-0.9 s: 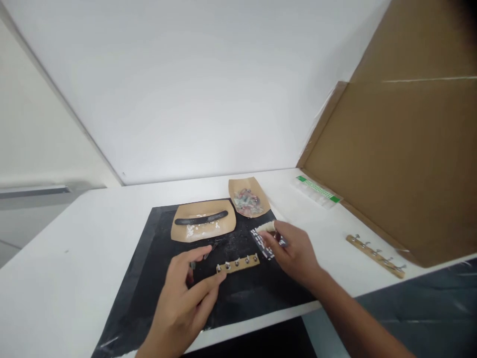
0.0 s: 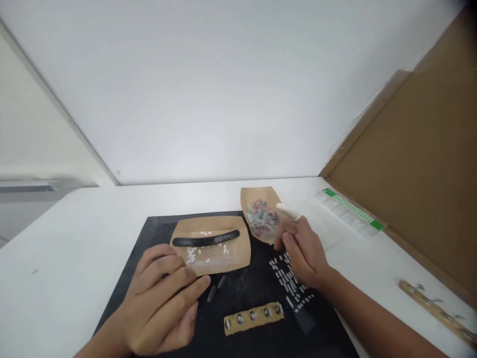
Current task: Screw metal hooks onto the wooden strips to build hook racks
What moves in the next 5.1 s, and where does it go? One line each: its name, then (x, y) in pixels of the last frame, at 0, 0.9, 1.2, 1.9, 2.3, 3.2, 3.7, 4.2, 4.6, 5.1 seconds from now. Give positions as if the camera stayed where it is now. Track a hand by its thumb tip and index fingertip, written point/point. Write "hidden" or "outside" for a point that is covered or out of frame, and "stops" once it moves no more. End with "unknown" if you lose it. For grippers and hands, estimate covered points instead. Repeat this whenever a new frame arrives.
left hand: (189, 290)/(206, 282) (188, 316)/(213, 294) (183, 307)/(206, 286) (180, 294)/(206, 281) (181, 293)/(206, 280) (204, 289)/(219, 274) (201, 295)/(216, 284) (197, 299)/(219, 290) (196, 297)/(218, 291) (196, 295)/(219, 291)
right hand: (284, 232)/(283, 240) (273, 243)/(273, 243) (271, 231)/(274, 231) (275, 219)/(285, 226) (277, 217)/(288, 221) (291, 206)/(298, 213) (295, 209)/(297, 212) (280, 219)/(286, 217) (286, 213)/(296, 213) (285, 214)/(292, 215)

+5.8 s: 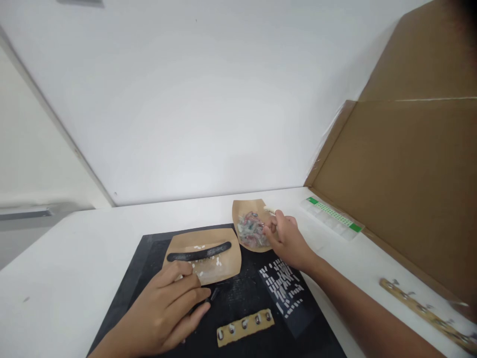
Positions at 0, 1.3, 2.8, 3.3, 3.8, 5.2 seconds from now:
left hand: (203, 298)/(213, 294) (204, 295)/(209, 290) (181, 285)/(200, 263) (182, 287)/(203, 272) (184, 288)/(204, 274) (192, 290)/(207, 279)
right hand: (266, 227)/(271, 228) (270, 225)/(265, 228) (265, 240)/(260, 236) (263, 240)/(263, 238) (260, 231)/(268, 231) (258, 238)/(260, 234)

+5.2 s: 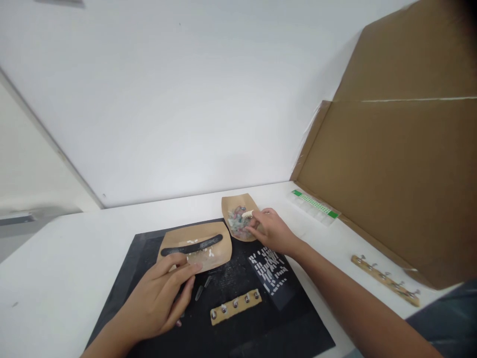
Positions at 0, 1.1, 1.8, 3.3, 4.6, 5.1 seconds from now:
small pink nail tip: hidden hidden hidden (227, 249) (214, 285) (218, 290)
left hand: (186, 277)/(199, 265) (185, 277)/(199, 267) (186, 277)/(199, 268) (200, 281)/(210, 274) (207, 282)/(212, 287) (210, 293)/(214, 290)
right hand: (247, 229)/(249, 225) (246, 231)/(250, 231) (249, 226)/(251, 224) (232, 250)/(229, 247) (217, 294)/(219, 287) (217, 307)/(217, 281)

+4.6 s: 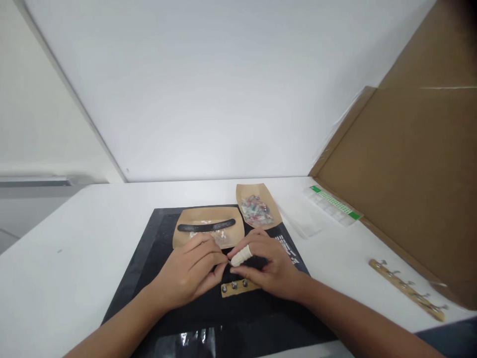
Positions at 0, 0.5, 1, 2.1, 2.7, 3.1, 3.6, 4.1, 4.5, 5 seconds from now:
small pink nail tip: (229, 264) (232, 269) (231, 271) (228, 280) (228, 281) (232, 281) stops
left hand: (222, 260)/(226, 265) (224, 270)/(229, 268) (222, 272)/(226, 272) (227, 297)/(233, 284) (226, 295)/(231, 288) (226, 288)/(231, 286) (228, 296)/(231, 286) (227, 295)/(234, 284) (227, 294)/(234, 284) (229, 290)/(234, 286)
right hand: (231, 272)/(234, 266) (232, 283)/(232, 261) (236, 280)/(243, 259) (238, 290)/(234, 278) (238, 289)/(234, 282) (237, 286)/(241, 278) (242, 283)/(246, 275) (243, 281)/(246, 275) (242, 281)/(247, 277) (241, 282)/(247, 281)

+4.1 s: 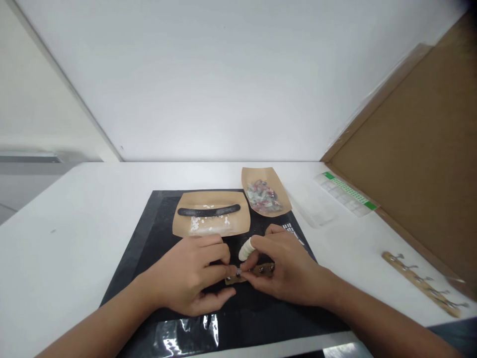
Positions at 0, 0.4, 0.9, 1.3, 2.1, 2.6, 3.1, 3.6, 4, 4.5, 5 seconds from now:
left hand: (232, 287)/(240, 276) (232, 285)/(240, 276) (235, 282)/(240, 277) (241, 281)/(235, 286) (239, 278)/(237, 276) (238, 269)/(239, 261) (226, 250)/(232, 251) (223, 246)/(232, 244) stops
right hand: (249, 271)/(253, 267) (248, 272)/(255, 269) (247, 272)/(254, 273) (247, 271)/(256, 277) (244, 271)/(250, 273) (246, 264)/(255, 263) (260, 223)/(262, 220) (275, 197)/(283, 199) (280, 200)/(281, 201) (271, 209)/(273, 202) (275, 203)/(278, 205)

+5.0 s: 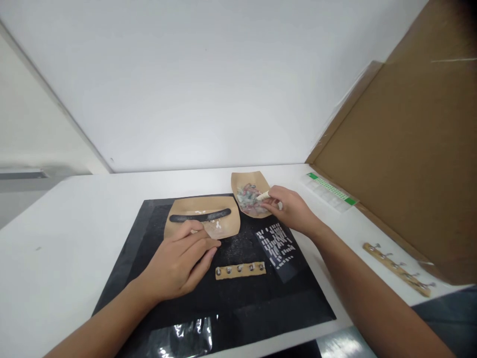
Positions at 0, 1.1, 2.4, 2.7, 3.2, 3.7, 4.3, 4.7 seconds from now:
small pink nail tip: hidden (246, 240) (238, 271) (238, 273) (237, 271) (237, 270) (230, 267) hidden
left hand: (211, 248)/(221, 246) (219, 260)/(229, 256) (229, 277)/(238, 276) (227, 279)/(236, 275) (222, 283)/(237, 277) (227, 278)/(238, 274) (230, 283)/(237, 280) (229, 279)/(231, 281)
right hand: (262, 204)/(266, 205) (244, 239)/(247, 236) (239, 292)/(241, 267) (239, 296)/(239, 270) (238, 301)/(238, 273) (236, 284)/(240, 271) (244, 276)/(246, 263) (241, 275)/(242, 264)

